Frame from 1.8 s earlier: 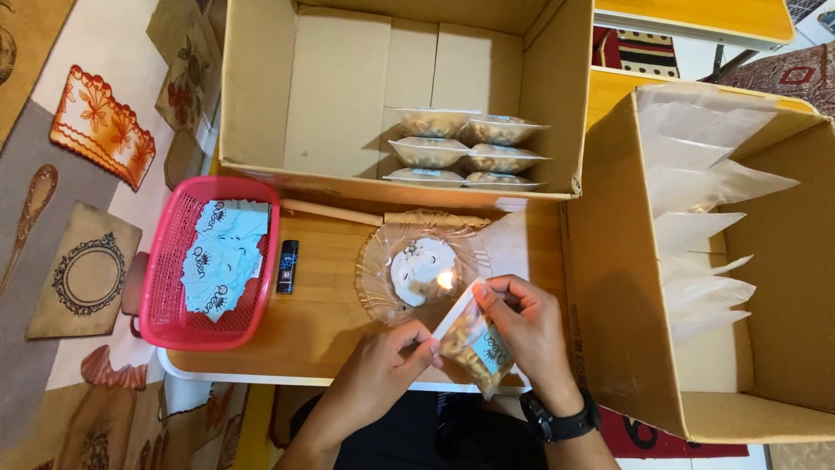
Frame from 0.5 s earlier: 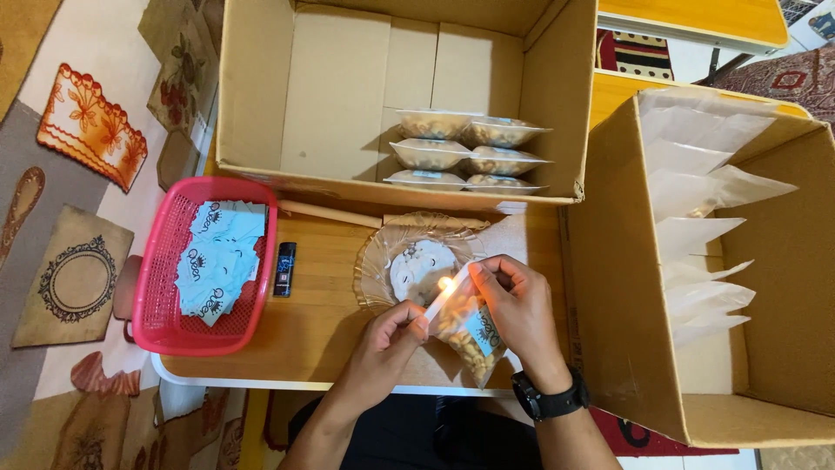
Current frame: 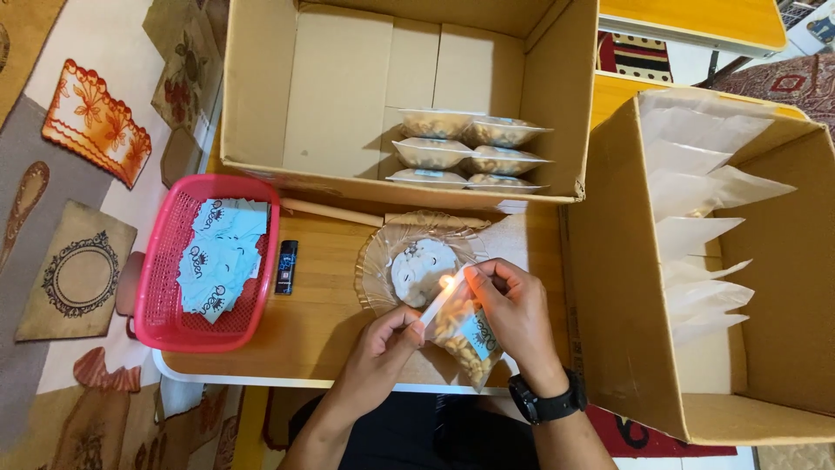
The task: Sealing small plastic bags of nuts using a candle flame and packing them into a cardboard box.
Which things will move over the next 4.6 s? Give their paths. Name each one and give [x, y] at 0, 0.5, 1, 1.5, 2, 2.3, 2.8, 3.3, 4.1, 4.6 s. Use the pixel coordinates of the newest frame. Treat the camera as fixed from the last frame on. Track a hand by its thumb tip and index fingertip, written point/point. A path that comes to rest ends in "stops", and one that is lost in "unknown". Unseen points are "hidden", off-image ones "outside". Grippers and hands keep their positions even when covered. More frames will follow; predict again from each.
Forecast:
clear plastic bag of nuts with blue label: [465, 332] [458, 339] [456, 348] [454, 355] [456, 380] [471, 406] outside outside outside [500, 458]
left hand: [421, 324]/[419, 347] [415, 335]/[410, 359] [412, 344]/[406, 368] [407, 351]/[406, 374] [410, 372]/[405, 386] [474, 392]/[465, 374] [519, 467]/[521, 461] outside/[520, 469] outside [489, 438]/[492, 430]
right hand: [469, 270]/[462, 292] [463, 278]/[458, 295] [460, 286]/[454, 305] [454, 292]/[452, 314] [469, 330]/[461, 345] [501, 374]/[494, 373] outside/[530, 443] outside outside [537, 458]/[533, 443]

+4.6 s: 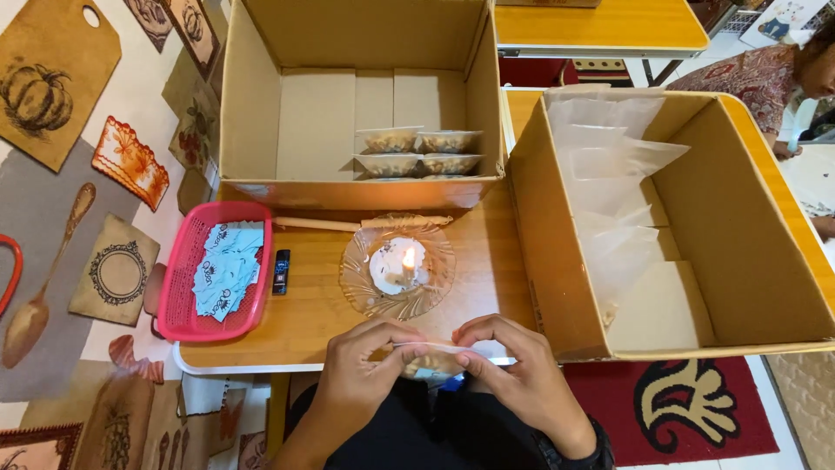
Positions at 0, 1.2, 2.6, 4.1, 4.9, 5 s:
clear plastic bag of nuts with blue label: [432, 362] [386, 316] [385, 293] [398, 304] [404, 308] [405, 308]
left hand: [421, 347]/[426, 343] [361, 280]/[368, 291] [372, 247]/[375, 262] [388, 254]/[390, 269] [400, 258]/[399, 272] [399, 261]/[401, 273]
right hand: [458, 355]/[459, 350] [415, 285]/[413, 297] [422, 272]/[424, 285] [440, 285]/[438, 296] [449, 296]/[448, 307] [449, 297]/[448, 308]

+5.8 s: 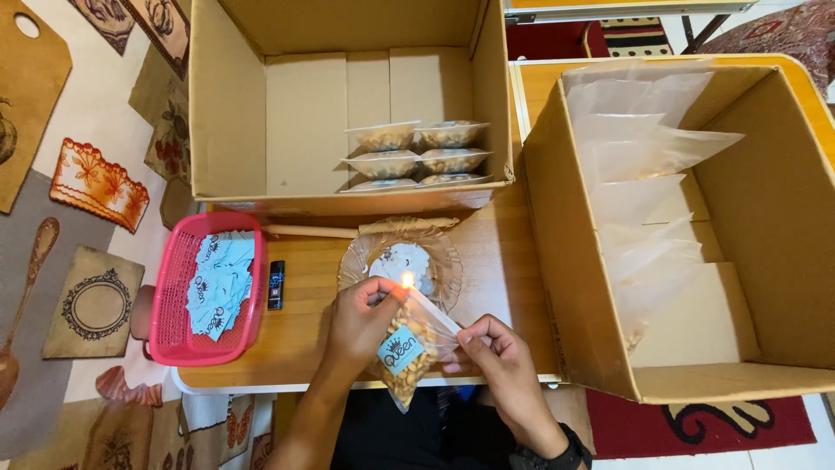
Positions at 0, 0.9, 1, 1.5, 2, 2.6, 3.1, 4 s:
clear plastic bag of nuts with blue label: [411, 346] [435, 403] [433, 412] [421, 418] [416, 411] [412, 420] [427, 407] [416, 389]
left hand: [403, 293]/[404, 304] [417, 379]/[422, 378] [417, 388]/[422, 384] [408, 396]/[414, 389] [406, 390]/[414, 383] [409, 394]/[414, 390] [422, 389]/[425, 381] [383, 370]/[397, 371]
right hand: [460, 334]/[460, 346] [451, 405]/[448, 377] [450, 403]/[452, 399] [432, 405]/[429, 388] [423, 397]/[419, 389] [419, 395]/[415, 350] [443, 393]/[443, 386] [454, 363]/[460, 366]

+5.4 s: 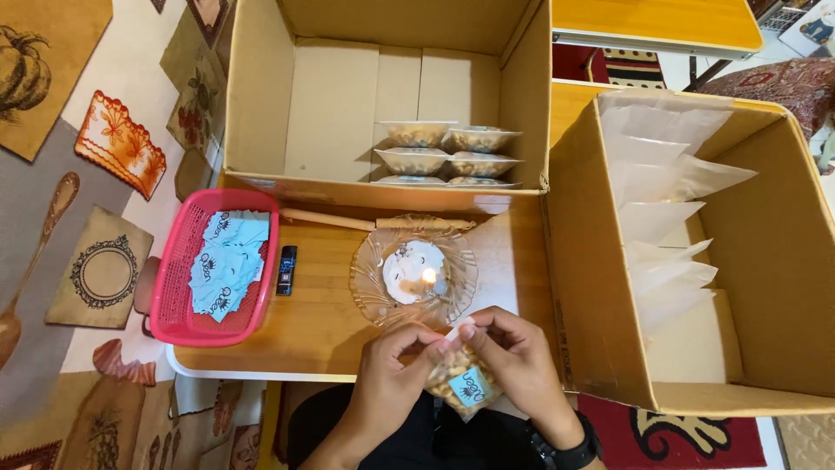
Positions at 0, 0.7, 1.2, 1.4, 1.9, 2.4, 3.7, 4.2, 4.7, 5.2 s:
clear plastic bag of nuts with blue label: [462, 376] [472, 375] [471, 361] [466, 353] [462, 325] [459, 314] [448, 321] [446, 329] [446, 334] [444, 339]
left hand: [447, 344]/[447, 354] [431, 386]/[416, 406] [445, 348]/[440, 360] [440, 336]/[431, 354] [421, 319]/[420, 337] [414, 304]/[423, 322] [406, 314]/[407, 331] [402, 322]/[401, 343] [401, 329]/[398, 350] [399, 336]/[398, 358]
right hand: [464, 330]/[457, 332] [475, 321]/[470, 334] [471, 310]/[467, 318] [465, 301]/[463, 314] [458, 266]/[457, 283] [453, 254]/[455, 273] [444, 263]/[445, 278] [443, 268]/[444, 285] [449, 278]/[441, 291] [438, 278]/[437, 296]

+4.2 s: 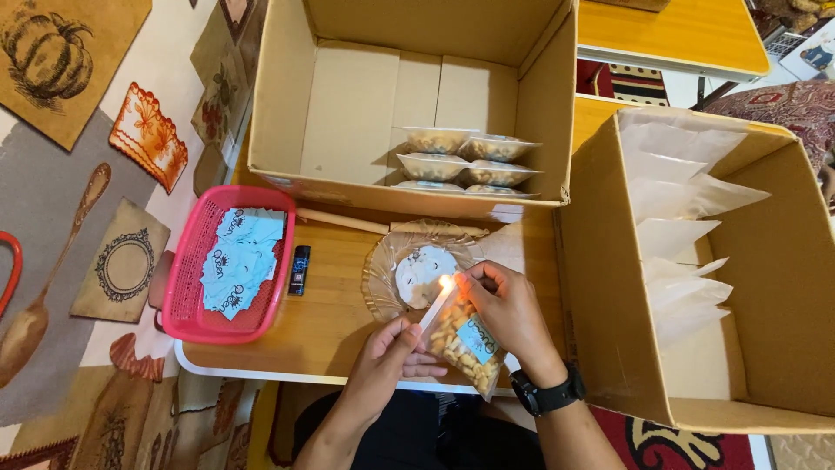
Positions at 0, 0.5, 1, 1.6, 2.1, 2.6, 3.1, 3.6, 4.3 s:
clear plastic bag of nuts with blue label: [463, 337] [463, 342] [462, 347] [471, 371] [498, 409] [488, 419] [490, 407] [484, 401] [481, 407]
left hand: [420, 329]/[417, 349] [418, 336]/[414, 356] [416, 342]/[414, 364] [455, 363]/[457, 359] [490, 394]/[493, 387] [479, 410]/[482, 404] [477, 393]/[484, 388] stops
right hand: [463, 276]/[462, 293] [468, 286]/[460, 299] [458, 286]/[456, 304] [487, 329]/[480, 336] [523, 384]/[513, 379] [522, 423]/[489, 366] [536, 403]/[493, 367] [513, 388]/[504, 378] [487, 395]/[486, 386]

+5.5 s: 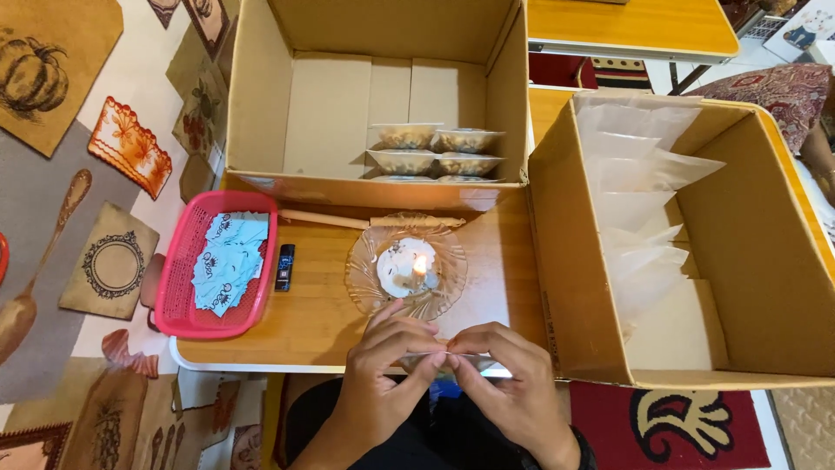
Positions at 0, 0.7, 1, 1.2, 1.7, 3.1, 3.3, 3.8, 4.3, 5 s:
clear plastic bag of nuts with blue label: [444, 366] [419, 355] [427, 349] [415, 345] [397, 327] [402, 304] [404, 308] [410, 314] [415, 322] [423, 339]
left hand: [446, 357]/[442, 353] [386, 334]/[398, 334] [417, 326]/[420, 326] [401, 307]/[413, 306] [382, 276]/[387, 295] [391, 254]/[394, 267] [394, 256]/[398, 271] [401, 261]/[405, 274] [406, 268]/[410, 279] [415, 284]/[420, 300]
right hand: [450, 360]/[449, 350] [491, 348]/[487, 342] [451, 339]/[449, 309] [444, 322]/[439, 329] [430, 297]/[427, 311] [441, 286]/[439, 298] [445, 289]/[443, 303] [450, 296]/[448, 310] [456, 303]/[454, 317] [466, 325]/[467, 338]

